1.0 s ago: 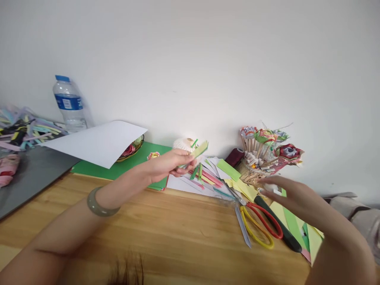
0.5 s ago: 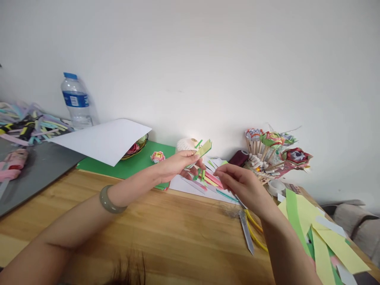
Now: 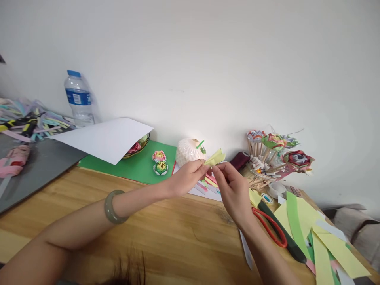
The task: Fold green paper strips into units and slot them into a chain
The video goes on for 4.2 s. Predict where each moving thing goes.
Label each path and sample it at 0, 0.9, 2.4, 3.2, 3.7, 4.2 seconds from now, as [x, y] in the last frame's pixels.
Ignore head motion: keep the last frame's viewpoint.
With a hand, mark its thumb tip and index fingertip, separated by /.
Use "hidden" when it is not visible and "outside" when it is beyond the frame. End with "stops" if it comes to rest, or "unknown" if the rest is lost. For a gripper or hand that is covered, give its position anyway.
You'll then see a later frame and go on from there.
stack of green paper strips: [214, 160] [214, 172] [212, 158] [208, 175] [205, 169] [215, 168]
tangle of thin wire: [226, 215] [227, 212] hidden [236, 211] [231, 215] [224, 220]
left hand: [213, 164]/[207, 175] [217, 171]/[215, 188] [207, 158]/[203, 168] [211, 186]/[200, 194] [199, 173]/[200, 180] [214, 160]/[206, 174]
right hand: [213, 167]/[212, 176] [217, 172]/[209, 167] [213, 174]/[208, 172] [211, 184]/[211, 191] [208, 174]/[207, 171] [214, 173]/[216, 165]

